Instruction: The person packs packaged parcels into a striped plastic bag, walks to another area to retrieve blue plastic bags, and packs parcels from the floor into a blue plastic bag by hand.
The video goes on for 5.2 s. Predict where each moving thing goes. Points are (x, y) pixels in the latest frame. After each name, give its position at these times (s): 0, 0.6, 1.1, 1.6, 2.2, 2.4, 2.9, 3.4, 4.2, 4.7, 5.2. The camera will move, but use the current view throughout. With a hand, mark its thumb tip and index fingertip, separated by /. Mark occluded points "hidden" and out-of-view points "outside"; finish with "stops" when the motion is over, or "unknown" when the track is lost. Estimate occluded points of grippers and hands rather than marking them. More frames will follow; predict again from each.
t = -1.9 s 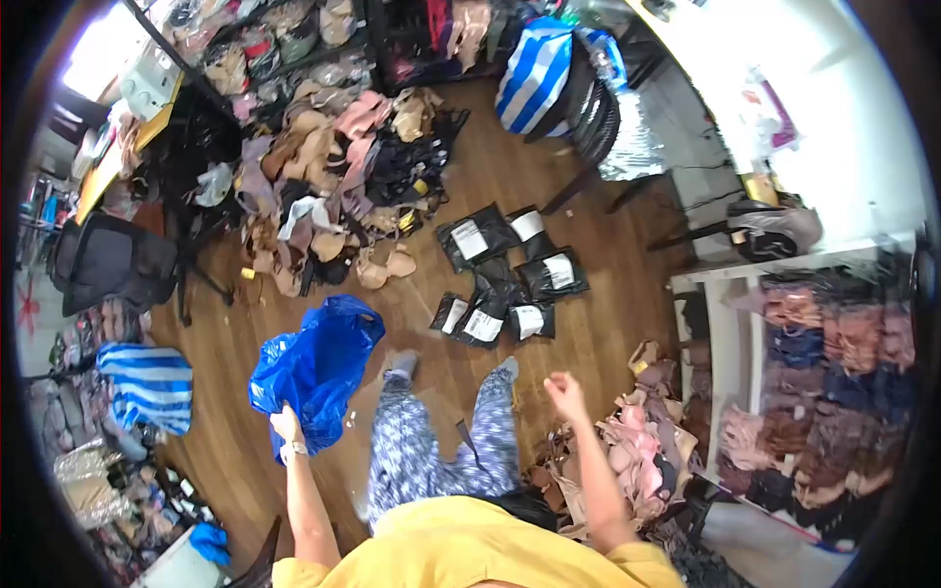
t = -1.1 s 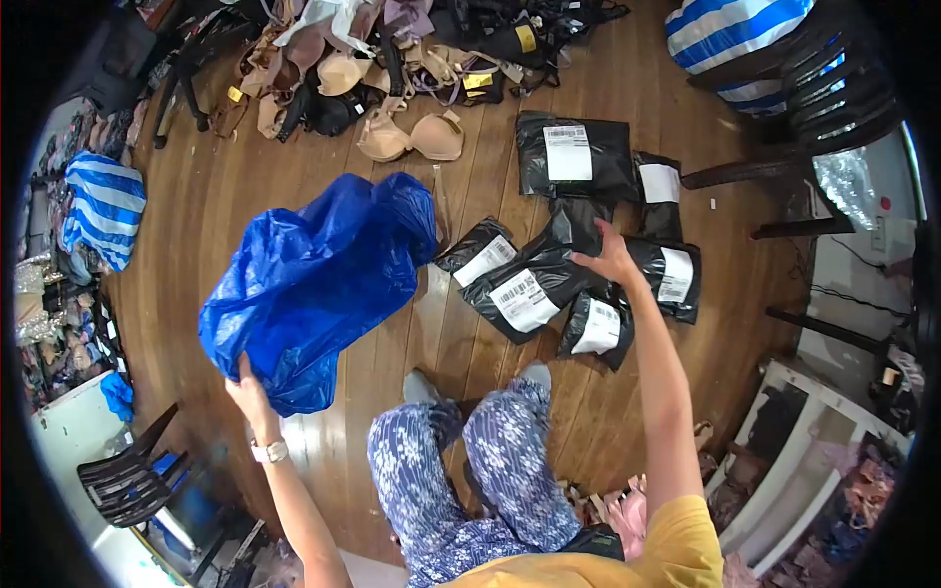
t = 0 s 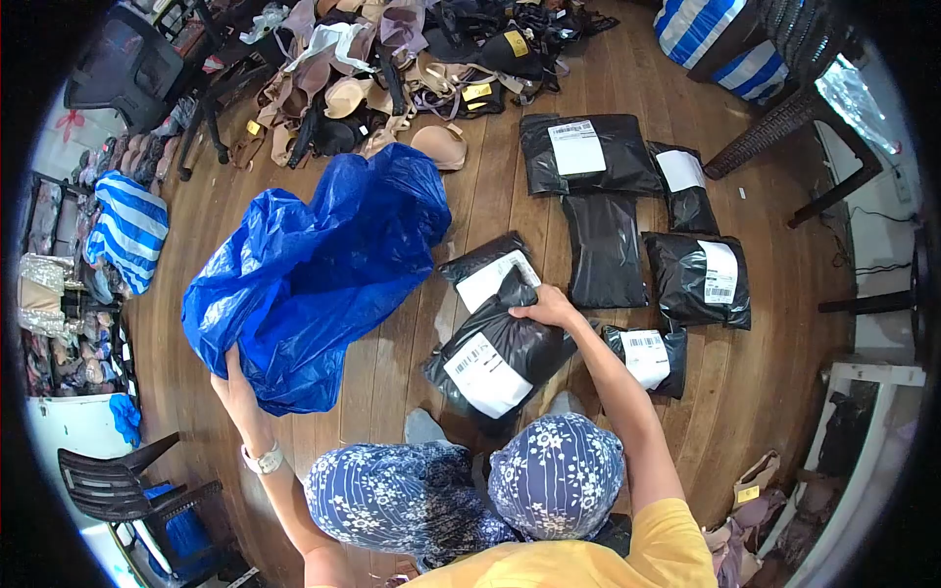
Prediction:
dark blue plastic bag: (316, 279) (303, 288) (285, 319) (332, 292) (384, 264) (380, 266) (361, 264) (267, 297) (308, 269) (340, 255) (345, 243)
large black labelled parcel: (496, 365) (409, 369) (303, 324) (363, 304) (363, 304) (363, 304) (363, 304) hidden hidden hidden hidden
small black labelled parcel: (645, 360) (645, 360) (645, 360) (645, 360) (610, 397) (672, 322) (720, 233) (344, 304) (305, 284) stops
medium black labelled parcel: (701, 278) (701, 278) (701, 278) (701, 278) (701, 278) (701, 278) (683, 251) hidden hidden hidden hidden
large black labelled parcel: (588, 153) (588, 153) (588, 153) (588, 153) (588, 153) (588, 153) (588, 153) (588, 153) (582, 152) (602, 115) (652, 177)
left hand: (228, 344)/(230, 331) (260, 421)/(261, 399) (179, 411)/(194, 391) (208, 370)/(225, 353) (252, 326)/(267, 315) (251, 329)/(267, 319) (267, 313)/(263, 295) (257, 372)/(249, 342) (213, 336)/(218, 328) (209, 327)/(218, 325) (217, 307)/(223, 303)
right hand: (514, 313)/(531, 296) (405, 260)/(398, 265) (345, 230)/(342, 225) (405, 291)/(409, 263) (625, 388)/(639, 370) (696, 321)/(692, 318) (724, 250)/(721, 252) (297, 276)/(294, 263) (603, 160)/(630, 186) (647, 113)/(642, 113) (678, 183)/(688, 198)

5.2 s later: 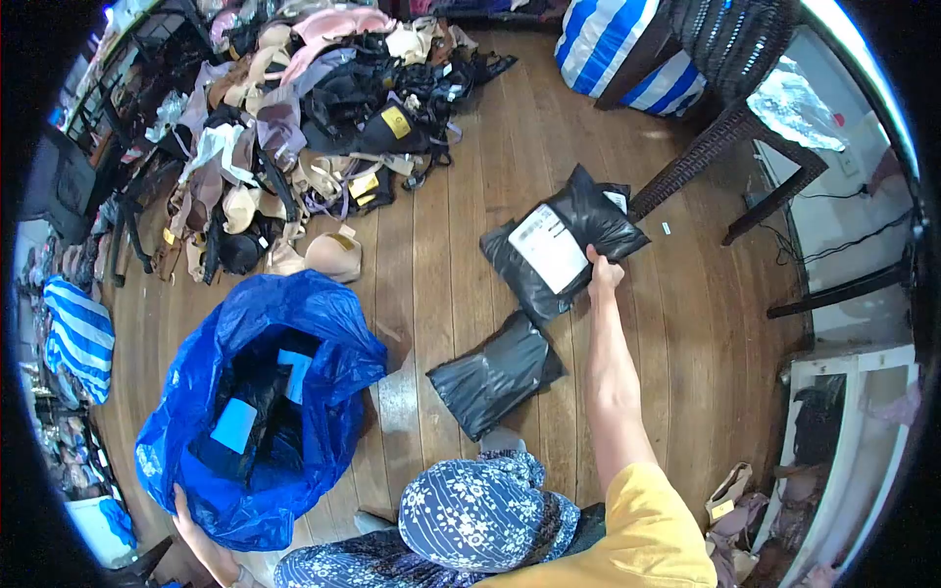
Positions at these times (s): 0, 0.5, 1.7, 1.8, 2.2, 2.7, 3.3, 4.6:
dark blue plastic bag: (257, 404) (269, 388) (268, 411) (269, 406) (256, 409) (275, 396) (314, 383) (179, 506)
large black labelled parcel: (562, 243) (515, 185) (254, 424) (254, 424) (254, 424) (254, 424) hidden hidden
small black labelled parcel: (615, 200) (503, 308) hidden hidden hidden hidden hidden hidden
flat black parcel: (496, 375) (496, 375) (490, 345) (488, 327) (359, 372) (285, 457) hidden hidden
left hand: (174, 491)/(176, 477) (166, 477)/(168, 457) (164, 495)/(172, 471) (164, 493)/(172, 469) (159, 492)/(165, 467) (198, 472)/(200, 453) (268, 456)/(244, 435) unknown
right hand: (591, 248)/(604, 257) (552, 279)/(572, 245) (498, 368)/(499, 329) (485, 342)/(495, 322) (380, 377)/(381, 350) (223, 442)/(216, 422) (319, 369)/(320, 370) unknown

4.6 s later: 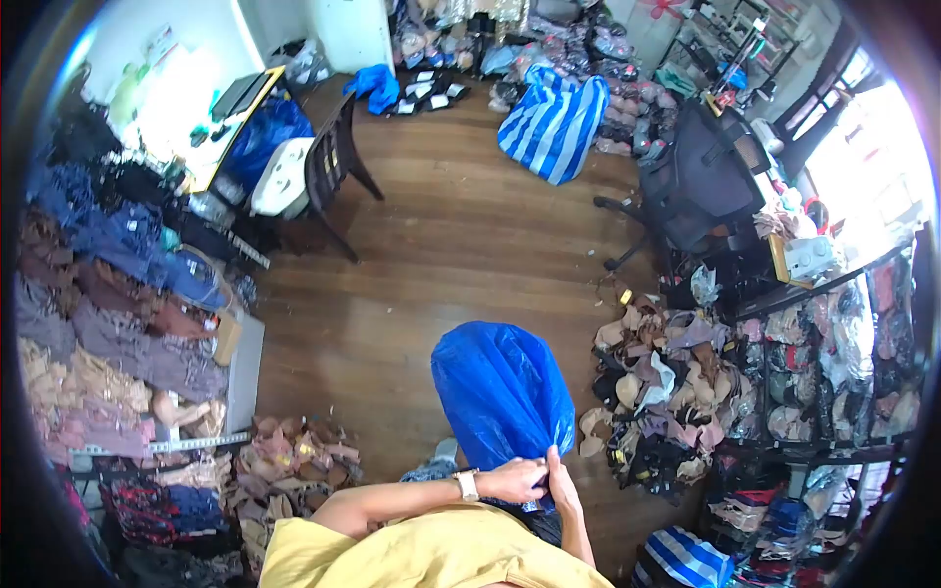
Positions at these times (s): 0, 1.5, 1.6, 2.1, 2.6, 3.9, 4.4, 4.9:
dark blue plastic bag: (503, 397) (516, 100) (515, 91) (476, 104) stops
light blue plastic bag: (373, 87) (373, 87) (373, 87) (373, 87) (373, 87) (356, 111) (357, 117) (350, 119)
left hand: (540, 489)/(543, 469) (418, 78)/(410, 78) (406, 86)/(398, 88) (379, 71)/(374, 74) (397, 50)/(395, 54) (351, 113)/(343, 111) (367, 122)/(361, 132) (367, 125)/(362, 123)
right hand: (549, 451)/(536, 465) (539, 26)/(536, 26) (546, 24)/(543, 24) (538, 52)/(540, 64) (445, 48)/(451, 47) (400, 84)/(401, 84) (382, 101)/(386, 102) (397, 84)/(397, 84)

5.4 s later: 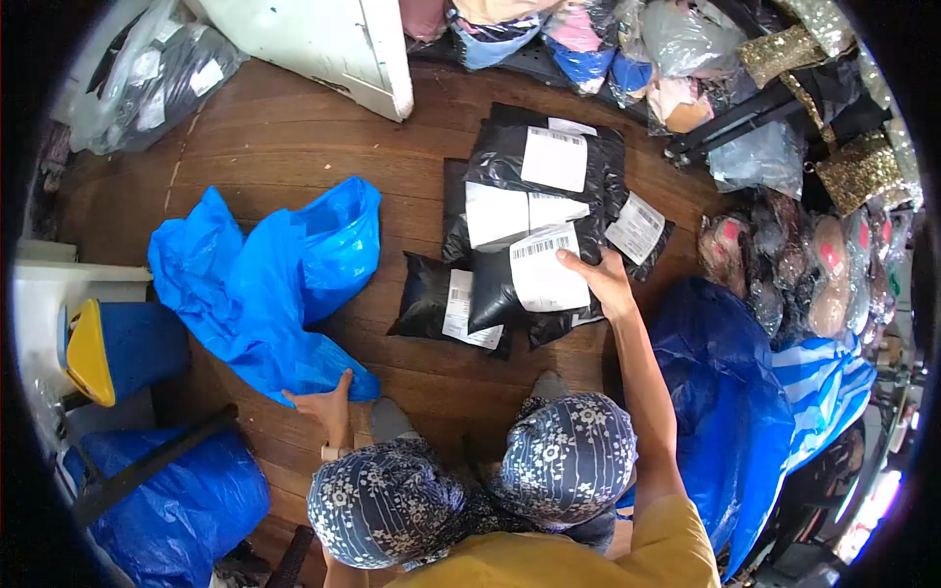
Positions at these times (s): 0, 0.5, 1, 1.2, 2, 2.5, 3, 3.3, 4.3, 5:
light blue plastic bag: (265, 290) (261, 297) (195, 305) (159, 366) (287, 285) (298, 283) (285, 283) (264, 282) (249, 357) (354, 262)
plump black labelled parcel: (535, 275) (426, 306) (355, 340) (304, 305) (327, 262) stops
small black labelled parcel: (448, 303) (410, 274) (338, 218) hidden hidden hidden hidden hidden hidden hidden
small black labelled parcel: (565, 323) (565, 323) (565, 323) (565, 323) (565, 323) (556, 316) (541, 222) (528, 273) hidden hidden
wide black parcel with two labels: (518, 215) (518, 215) (518, 215) (518, 215) (518, 215) (518, 215) (518, 215) (603, 220) hidden hidden
medium black labelled parcel: (541, 159) (541, 159) (541, 159) (541, 159) (541, 159) (541, 159) (541, 159) (541, 159) (541, 159) (513, 194)
left hand: (337, 374)/(288, 391) (264, 401)/(264, 385) (161, 383)/(186, 407) (79, 423)/(88, 450) (178, 405)/(197, 356) (215, 380)/(224, 334) (197, 373)/(222, 335) (158, 360)/(196, 352) (274, 506)/(323, 533) (244, 373)/(276, 385)
right hand: (561, 259)/(569, 251) (473, 313)/(472, 311) (459, 239)/(413, 225) (364, 242)/(347, 252) (527, 281)/(510, 264) (581, 341)/(587, 328) (583, 239)/(578, 236) (592, 271)/(589, 258) (209, 284)/(201, 267) (548, 204)/(548, 203)

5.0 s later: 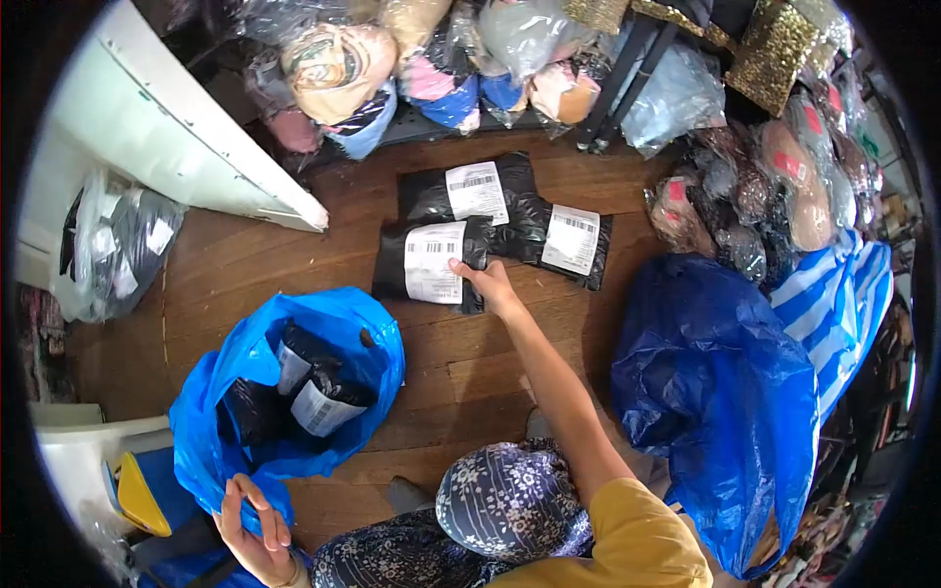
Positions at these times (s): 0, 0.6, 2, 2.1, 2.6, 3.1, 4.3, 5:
light blue plastic bag: (287, 390) (280, 397) (272, 401) (271, 401) (256, 404) (256, 398) hidden (572, 97)
medium black labelled parcel: (431, 263) (575, 234) (335, 423) (335, 423) hidden hidden hidden hidden
long black labelled parcel: (470, 193) (470, 193) (453, 222) (457, 257) (332, 385) (313, 378) hidden hidden
small black labelled parcel: (569, 240) (547, 269) hidden hidden hidden hidden hidden hidden
left hand: (222, 489)/(244, 494) (211, 484)/(236, 498) (278, 396)/(280, 392) (251, 402)/(245, 382) (310, 431)/(269, 390) (310, 415)/(298, 400) unknown
right hand: (459, 262)/(465, 259) (608, 253)/(601, 253) (497, 235)/(500, 231) (522, 260)/(510, 254) (311, 429)/(309, 414) (352, 407)/(365, 398) unknown

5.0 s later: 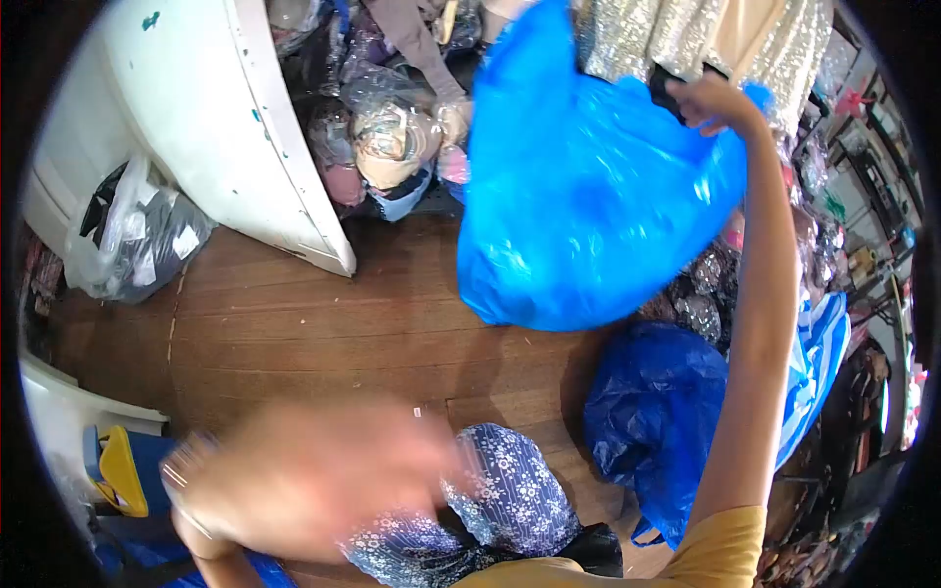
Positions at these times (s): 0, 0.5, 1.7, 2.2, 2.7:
light blue plastic bag: (588, 198) (579, 217) stops
left hand: (265, 284)/(288, 227) outside unknown
right hand: (674, 77)/(684, 96) (559, 167)/(576, 136) (380, 423)/(387, 422) outside/(551, 579) unknown

